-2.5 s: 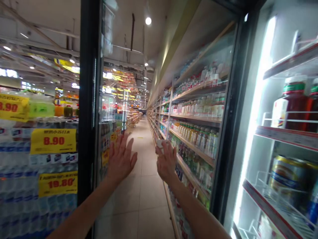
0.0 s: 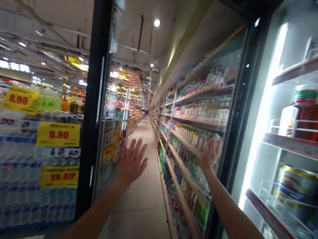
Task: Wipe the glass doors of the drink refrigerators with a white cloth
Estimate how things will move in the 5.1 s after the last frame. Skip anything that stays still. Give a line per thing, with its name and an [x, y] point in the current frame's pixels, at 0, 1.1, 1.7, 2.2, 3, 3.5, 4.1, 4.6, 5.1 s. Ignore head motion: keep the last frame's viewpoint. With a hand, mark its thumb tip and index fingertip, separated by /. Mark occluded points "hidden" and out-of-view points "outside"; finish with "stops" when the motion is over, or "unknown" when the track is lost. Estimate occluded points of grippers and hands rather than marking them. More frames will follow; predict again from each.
white cloth: [216, 139] [207, 127] [180, 127] [184, 121] [203, 114] [184, 113] [179, 110] [157, 110] [164, 109]
right hand: [209, 147]/[213, 137] [201, 135]/[201, 125] [177, 136]/[173, 125] [183, 133]/[180, 122] [195, 125]/[197, 114] [180, 124]/[179, 113] [175, 126]/[174, 114] [157, 126]/[152, 115] [163, 125]/[159, 114]

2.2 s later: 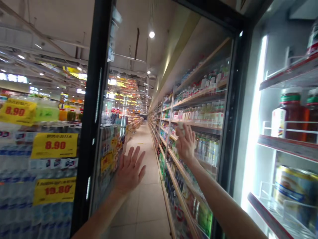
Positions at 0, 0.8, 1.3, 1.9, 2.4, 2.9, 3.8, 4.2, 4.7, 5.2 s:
white cloth: [181, 127] [199, 119] [180, 119] [175, 116] [153, 117] [161, 116] [181, 109] [206, 109] [172, 108] [153, 109]
black-framed glass refrigerator door: [160, 154] [163, 155] [162, 154] [164, 151] [163, 153] [164, 151] [163, 151] [161, 148] [161, 147] [163, 145]
left hand: [145, 165]/[145, 152] [145, 165]/[145, 152] [138, 159]/[139, 147] [126, 147]/[123, 133] [125, 147]/[123, 133] [124, 148]/[123, 133] [124, 148]/[123, 134] [138, 118]/[134, 103] [136, 119]/[133, 105] [136, 120]/[133, 106]
right hand: [180, 139]/[177, 128] [191, 130]/[193, 119] [177, 130]/[175, 119] [172, 132]/[170, 120] [154, 133]/[149, 123] [160, 132]/[156, 121] [179, 121]/[178, 110] [204, 119]/[205, 110] [175, 120]/[168, 110] [161, 120]/[152, 111]

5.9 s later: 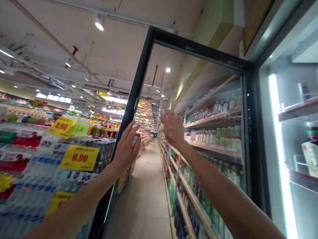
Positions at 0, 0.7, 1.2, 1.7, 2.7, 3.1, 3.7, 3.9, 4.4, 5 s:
white cloth: [163, 114] [152, 171] [166, 175] [187, 181] [209, 184] [231, 189] [221, 184] [225, 182] [234, 177] [241, 179]
black-framed glass refrigerator door: [181, 173] [182, 181] [184, 183] [180, 178] [177, 179] stops
left hand: [140, 140]/[143, 126] [141, 176]/[145, 162] [142, 177]/[145, 163] [162, 201]/[167, 185] [162, 197]/[168, 182] [161, 197]/[166, 182] stops
right hand: [165, 125]/[161, 115] [158, 187]/[149, 177] [170, 191]/[163, 181] [183, 198]/[179, 183] [205, 199]/[204, 184] [220, 197]/[222, 184] [217, 193]/[217, 180] [219, 191]/[218, 179] [226, 186]/[229, 175] [230, 186]/[234, 176]

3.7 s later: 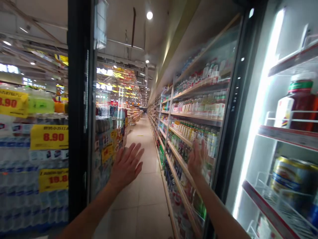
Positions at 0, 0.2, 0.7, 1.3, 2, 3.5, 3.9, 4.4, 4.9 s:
white cloth: [199, 143] [202, 142] [210, 136] [216, 137] [166, 142] [197, 117] [204, 109] [201, 103] [193, 99]
left hand: [142, 162]/[145, 149] [141, 162]/[144, 149] [143, 162]/[144, 148] [144, 162]/[145, 148] [144, 162]/[145, 148] [138, 129]/[135, 110] stops
right hand: [194, 151]/[195, 141] [196, 150]/[196, 140] [203, 145]/[206, 136] [206, 144]/[211, 136] [169, 154]/[164, 144] [191, 129]/[191, 118] [197, 118]/[200, 108] [193, 113]/[196, 103] [187, 112]/[189, 100]

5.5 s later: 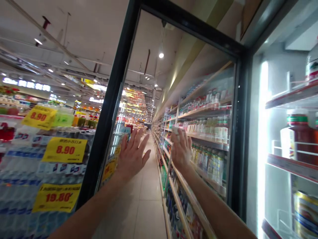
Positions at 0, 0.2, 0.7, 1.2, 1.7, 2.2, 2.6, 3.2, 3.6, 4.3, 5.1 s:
white cloth: [176, 132] [177, 127] [172, 123] [120, 165] [127, 136] [134, 107] [177, 92] [210, 111] [174, 135] [158, 158] [137, 216]
black-framed glass refrigerator door: [167, 164] [168, 164] [169, 164] [169, 163] [169, 159] [170, 155] [168, 152] [164, 159] [161, 167] [151, 152] [158, 148]
left hand: [149, 149]/[149, 135] [148, 150]/[148, 136] [143, 149]/[146, 135] [116, 136]/[118, 118] [115, 138]/[114, 119] [131, 113]/[129, 95] [143, 108]/[140, 91] [144, 111]/[140, 95] [146, 119]/[145, 103] [139, 170]/[139, 152] [142, 164]/[141, 151]
right hand: [174, 145]/[171, 133] [176, 140]/[173, 129] [172, 136]/[168, 125] [127, 176]/[114, 172] [136, 146]/[124, 143] [143, 120]/[133, 113] [179, 103]/[176, 92] [206, 119]/[205, 110] [175, 147]/[170, 137] [159, 176]/[152, 165] [143, 224]/[133, 223]

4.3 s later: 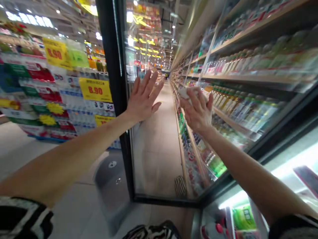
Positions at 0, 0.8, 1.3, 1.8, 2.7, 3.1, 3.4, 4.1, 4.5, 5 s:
white cloth: [185, 93] [162, 140] [187, 115] [193, 104] [225, 107] [223, 108] [224, 108] [223, 108] [220, 108] [203, 118]
black-framed glass refrigerator door: [179, 83] [185, 82] [187, 85] [183, 91] [189, 84] [191, 83] [188, 83] [196, 80] [198, 76] [201, 80]
right hand: [185, 112]/[177, 101] [167, 145]/[159, 143] [194, 125]/[184, 120] [194, 119]/[187, 112] [218, 121]/[217, 111] [217, 121]/[217, 111] [217, 121]/[217, 110] [216, 122]/[217, 111] [216, 121]/[215, 112] [204, 130]/[200, 121]

